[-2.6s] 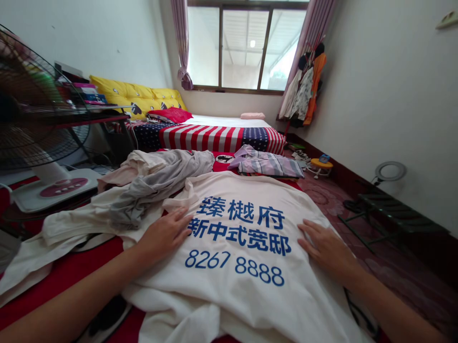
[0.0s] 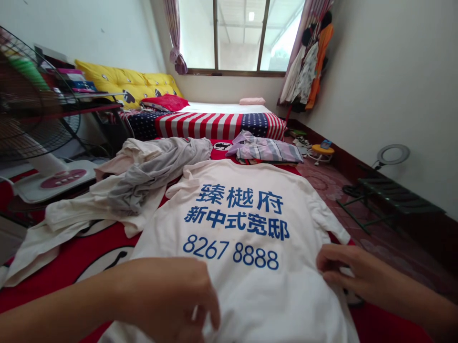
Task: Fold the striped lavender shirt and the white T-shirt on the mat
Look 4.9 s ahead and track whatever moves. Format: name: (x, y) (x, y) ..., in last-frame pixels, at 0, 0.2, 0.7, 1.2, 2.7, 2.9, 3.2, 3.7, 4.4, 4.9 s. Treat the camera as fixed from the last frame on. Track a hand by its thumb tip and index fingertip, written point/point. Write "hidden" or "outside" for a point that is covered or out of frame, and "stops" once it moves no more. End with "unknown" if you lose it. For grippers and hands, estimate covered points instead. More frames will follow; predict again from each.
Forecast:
white T-shirt with blue print: (236, 246) (236, 246) (238, 243) (246, 243) (233, 237) (233, 240) (232, 239) (236, 239) (239, 236) (239, 234)
left hand: outside (255, 250)/(268, 247) unknown
right hand: (328, 277)/(323, 279) (319, 276)/(310, 275) (319, 209)/(322, 206) (309, 192)/(310, 188) (239, 192)/(239, 188) (239, 193)/(239, 188) (239, 193)/(239, 188) (246, 194)/(242, 192) (243, 188)/(249, 195) (240, 191)/(238, 183)

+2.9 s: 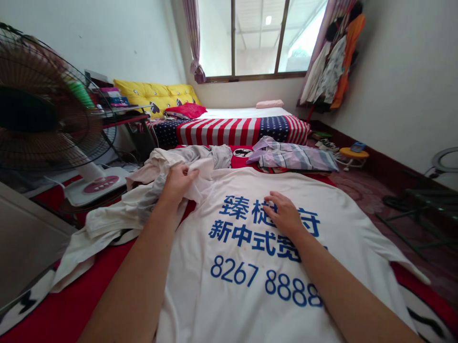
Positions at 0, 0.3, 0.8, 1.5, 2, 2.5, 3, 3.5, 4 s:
white T-shirt with blue print: (259, 259) (259, 260) (265, 262) (270, 261) (272, 261) (279, 266) (278, 249) (276, 247) (275, 234)
right hand: (264, 206)/(264, 200) (265, 206)/(264, 200) (272, 208)/(267, 205) (270, 202)/(277, 210) (266, 205)/(264, 196) unknown

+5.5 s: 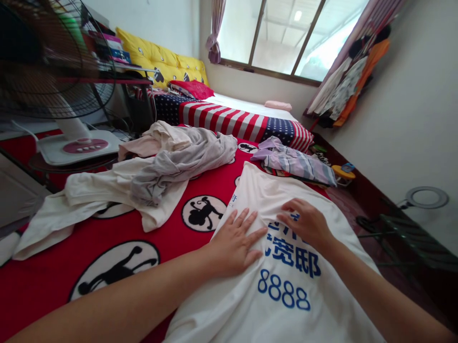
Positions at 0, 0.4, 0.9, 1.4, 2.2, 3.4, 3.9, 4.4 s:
white T-shirt with blue print: (272, 259) (274, 266) (284, 276) (293, 284) (280, 266) (276, 271) (270, 262) (264, 246)
left hand: (265, 253)/(268, 229) (264, 253)/(268, 230) (235, 291)/(226, 287) outside (278, 237)/(279, 216) (271, 217)/(274, 210) (264, 207)/(267, 199) (260, 205)/(266, 194)
right hand: (282, 208)/(285, 206) (283, 218)/(282, 221) (248, 294)/(243, 285) (265, 280)/(259, 288) (383, 274)/(371, 263) unknown

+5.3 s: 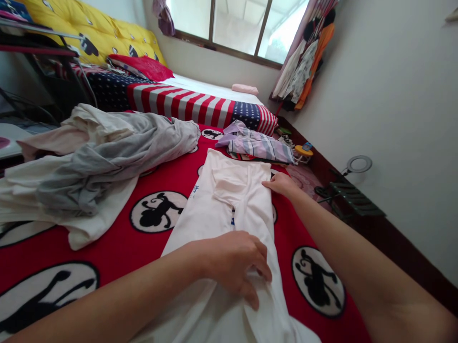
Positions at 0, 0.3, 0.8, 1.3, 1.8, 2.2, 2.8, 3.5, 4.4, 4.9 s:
white T-shirt with blue print: (229, 233) (229, 233) (231, 239) (233, 232) (235, 231) (234, 233) (228, 231) (221, 242) (219, 244) (226, 187)
left hand: (259, 310)/(271, 288) (243, 279)/(255, 295) (251, 224)/(257, 213) (240, 219)/(243, 195) (241, 217)/(237, 194) (239, 216)/(237, 196) (224, 177)/(211, 159) (188, 215)/(194, 210) (140, 319)/outside (202, 182)/(202, 181)
right hand: (262, 183)/(269, 186) (265, 178)/(269, 181) (268, 171)/(266, 171) (232, 165)/(233, 165) (260, 165)/(263, 162) (267, 173)/(271, 167) (251, 185)/(253, 173) (263, 213)/(254, 204) (270, 317)/(258, 315) (253, 189)/(251, 188)

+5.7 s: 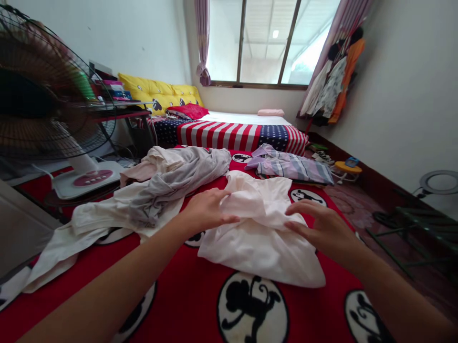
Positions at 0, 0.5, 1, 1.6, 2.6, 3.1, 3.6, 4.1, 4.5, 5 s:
left hand: (237, 220)/(232, 198) (247, 202)/(247, 194) (237, 187)/(240, 192) (234, 187)/(246, 188) (273, 202)/(271, 178) (265, 212)/(267, 215) (236, 237)/(235, 235) (273, 211)/(267, 185) (253, 187)/(251, 187) (245, 213)/(245, 210)
right hand: (285, 223)/(285, 216) (253, 191)/(253, 190) (254, 196)/(258, 198) (256, 194)/(256, 171) (285, 174)/(288, 152) (270, 190)/(265, 166) (313, 162)/(317, 159) (275, 175)/(281, 174) (270, 191)/(276, 164) (280, 187)/(283, 191)

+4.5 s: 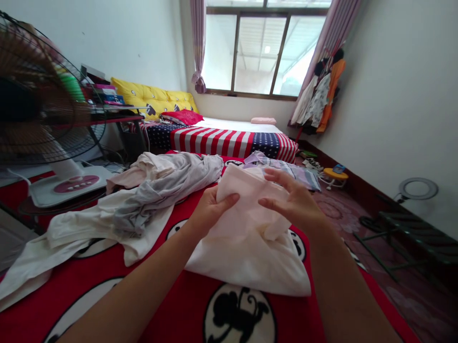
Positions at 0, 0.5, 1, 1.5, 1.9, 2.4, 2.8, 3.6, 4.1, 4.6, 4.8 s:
left hand: (242, 196)/(240, 195) (234, 221)/(234, 219) (231, 235)/(231, 213) (226, 232)/(229, 222) (281, 216)/(275, 206) (239, 204)/(228, 192) (234, 212)/(231, 182) (237, 223)/(239, 222) (216, 183)/(210, 169) (213, 180)/(211, 174) (215, 179)/(214, 170)
right hand: (258, 200)/(264, 173) (266, 196)/(270, 200) (261, 168)/(265, 171) (295, 200)/(295, 199) (302, 211)/(300, 206) (274, 214)/(271, 219) (268, 239)/(265, 237) (268, 248)/(261, 239) (279, 241)/(269, 227) (273, 222)/(275, 224) (272, 252)/(274, 250)

